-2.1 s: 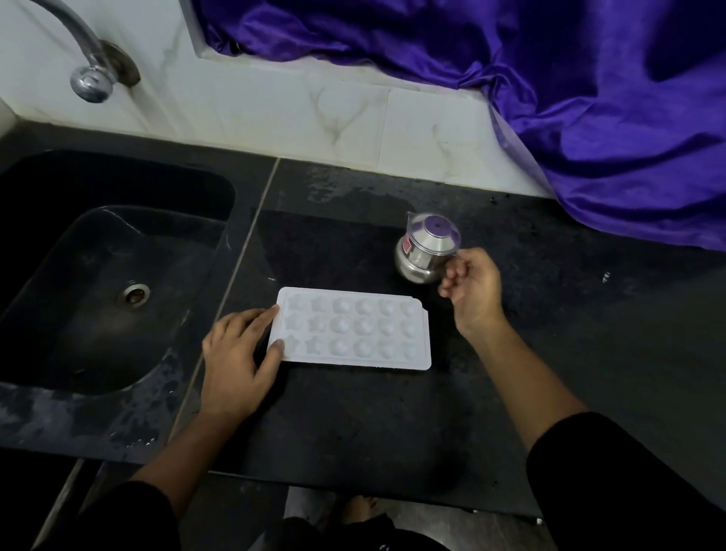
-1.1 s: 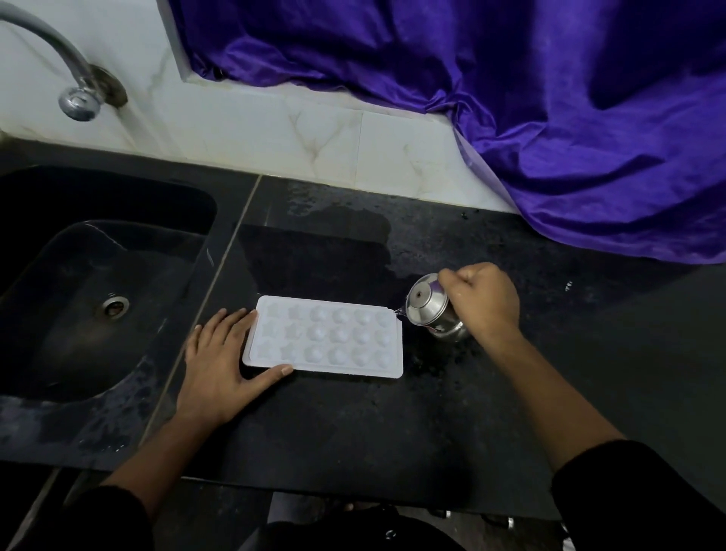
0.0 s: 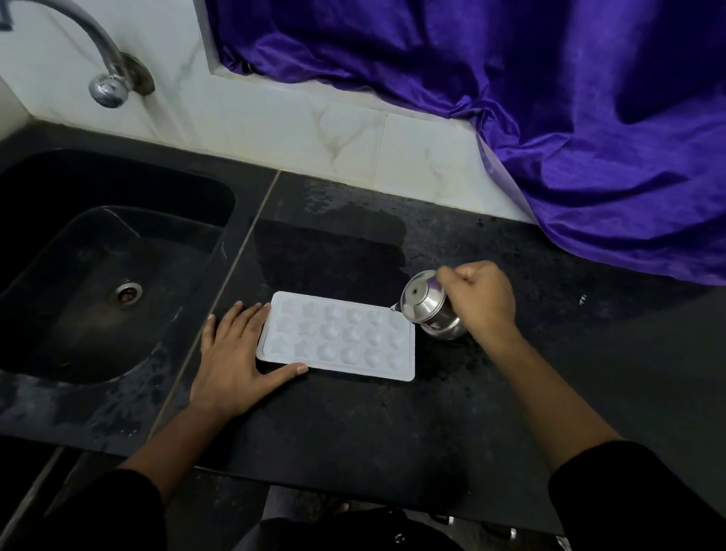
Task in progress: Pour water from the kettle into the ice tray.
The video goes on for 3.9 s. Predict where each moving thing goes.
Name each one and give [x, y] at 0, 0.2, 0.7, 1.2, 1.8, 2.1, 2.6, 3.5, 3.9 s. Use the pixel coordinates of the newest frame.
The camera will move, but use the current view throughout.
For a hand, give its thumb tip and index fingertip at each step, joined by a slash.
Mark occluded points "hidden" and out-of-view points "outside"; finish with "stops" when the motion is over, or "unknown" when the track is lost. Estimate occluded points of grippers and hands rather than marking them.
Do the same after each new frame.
small steel kettle: [432, 304] [426, 303] [441, 294] [405, 300] [419, 296] [403, 281] [370, 295] [353, 286] [356, 286]
right hand: [442, 270]/[457, 300] [431, 269]/[451, 297] [463, 266]/[463, 282] [413, 265]/[432, 294] [437, 265]/[437, 281] [423, 252]/[425, 270] [376, 264]/[398, 287] [358, 254]/[380, 278] [366, 255]/[388, 279]

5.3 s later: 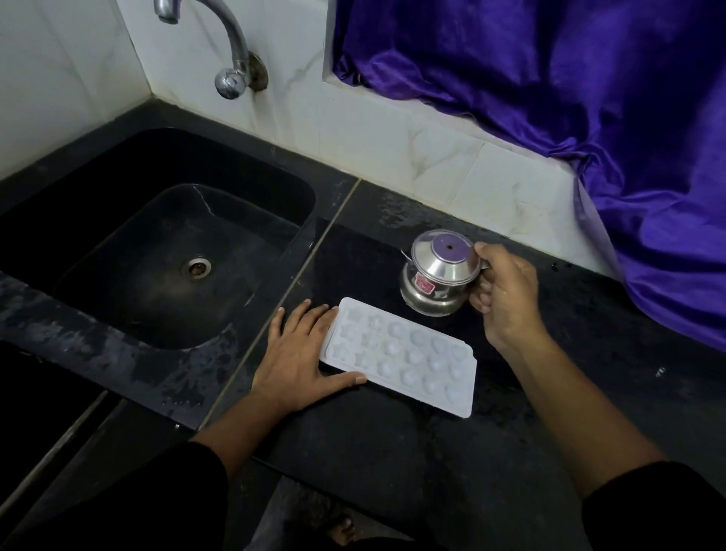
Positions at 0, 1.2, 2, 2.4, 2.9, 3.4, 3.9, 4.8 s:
small steel kettle: [439, 273] [434, 295] [413, 322] [462, 307] [453, 335] [448, 338] [496, 325] [482, 351]
right hand: [475, 247]/[480, 268] [470, 269]/[477, 295] [421, 291]/[449, 322] [497, 283]/[498, 307] [463, 305]/[489, 335] [463, 308]/[490, 342] [531, 301]/[535, 330] [504, 322]/[520, 358]

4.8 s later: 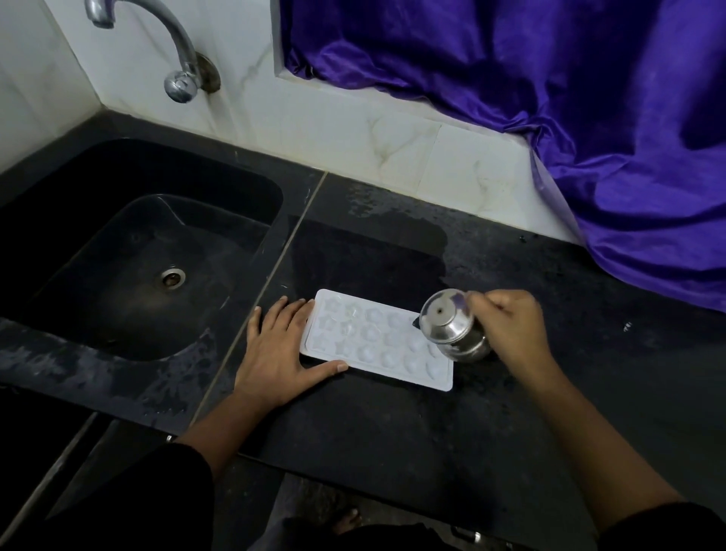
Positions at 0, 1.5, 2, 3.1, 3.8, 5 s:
small steel kettle: [454, 324] [507, 320] [487, 337] [516, 352] [478, 360] [452, 354]
right hand: [472, 294]/[489, 326] [543, 297]/[549, 324] [494, 308]/[523, 343] [545, 324]/[561, 367] [489, 333]/[522, 368] [462, 325]/[495, 357]

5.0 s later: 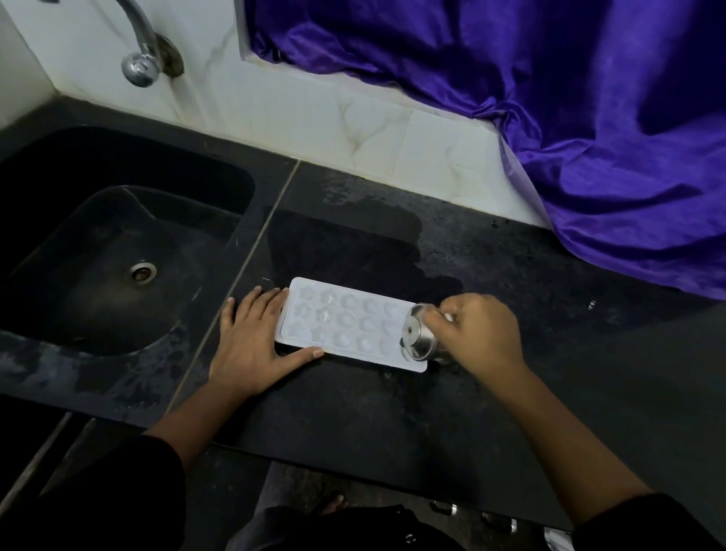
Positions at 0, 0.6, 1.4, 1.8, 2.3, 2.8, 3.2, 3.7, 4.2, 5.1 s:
small steel kettle: [424, 335] [433, 315] [427, 327] [418, 306] [360, 324] [414, 307] [358, 306] [372, 307] [349, 291] [382, 260]
right hand: [434, 307]/[465, 335] [444, 286]/[472, 319] [444, 295]/[474, 330] [434, 274]/[457, 309] [356, 292]/[381, 318] [435, 274]/[450, 308] [359, 276]/[394, 301] [383, 273]/[414, 302] [351, 259]/[383, 284] [413, 230]/[414, 252]

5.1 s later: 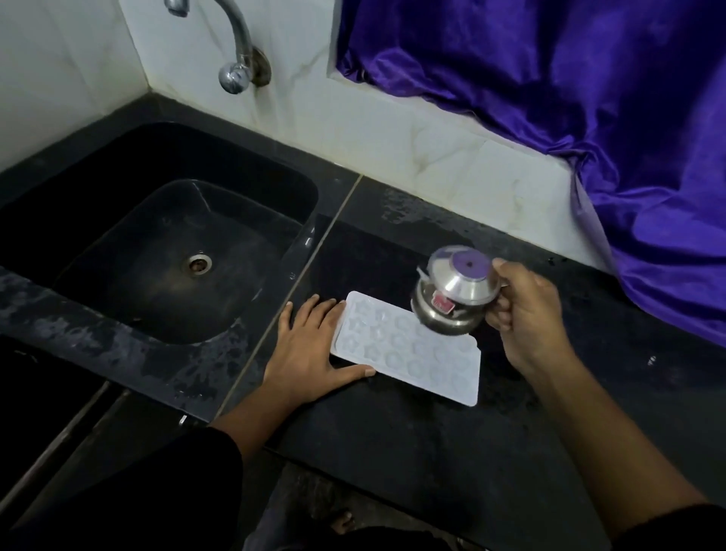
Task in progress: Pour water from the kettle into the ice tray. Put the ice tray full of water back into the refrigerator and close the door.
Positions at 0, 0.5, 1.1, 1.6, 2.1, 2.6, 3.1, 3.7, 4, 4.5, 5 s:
small steel kettle: [455, 290] [461, 249] [467, 248] [465, 253] [465, 253] [465, 253] [465, 253] hidden hidden hidden hidden
white ice tray: [407, 348] [407, 348] [407, 348] [407, 346] [397, 339] [296, 291] [178, 332] [41, 529] outside hidden hidden
left hand: [374, 365]/[342, 300] [373, 365]/[341, 303] [373, 364]/[341, 304] [356, 336]/[342, 308] [326, 310]/[333, 315] [176, 284]/[191, 296] [36, 399]/[59, 401] outside outside unknown
right hand: [490, 264]/[491, 287] [473, 254]/[464, 272] [473, 255]/[472, 268] [479, 366]/[481, 354] [473, 357]/[471, 343] [400, 284]/[386, 273] [276, 277]/[258, 270] [127, 395]/[101, 398] outside unknown

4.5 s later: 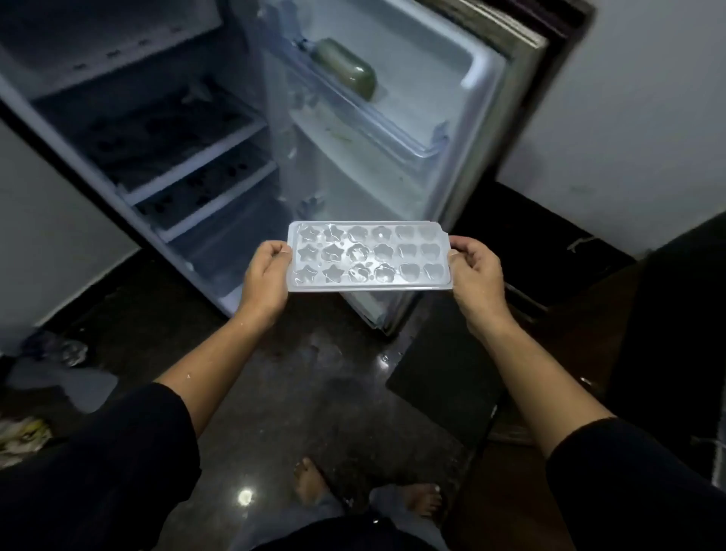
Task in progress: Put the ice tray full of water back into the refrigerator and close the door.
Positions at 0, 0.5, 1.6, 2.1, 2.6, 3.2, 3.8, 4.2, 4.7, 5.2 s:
white ice tray: [369, 256] [215, 169] [126, 44] [108, 25] [102, 14] stops
maroon refrigerator door: [374, 159] [374, 159] [374, 159] [374, 159] [374, 159] [374, 159] [374, 159] [374, 159] [395, 168] [404, 169]
left hand: [280, 246]/[289, 255] [121, 184]/[135, 189] [63, 68]/[53, 53] [61, 59]/[38, 46] [126, 83]/[64, 54] [149, 92]/[82, 60] [262, 227]/[224, 188] [360, 226]/[336, 176] [573, 30]/outside [573, 37]/outside
right hand: [443, 249]/[434, 240] [292, 138]/[276, 135] [189, 15]/[170, 9] [190, 9]/outside [160, 45]/[167, 17] [159, 66]/[173, 37] [290, 225]/[311, 217] [441, 233]/[454, 239] [582, 54]/[565, 55] [569, 73]/[536, 76]

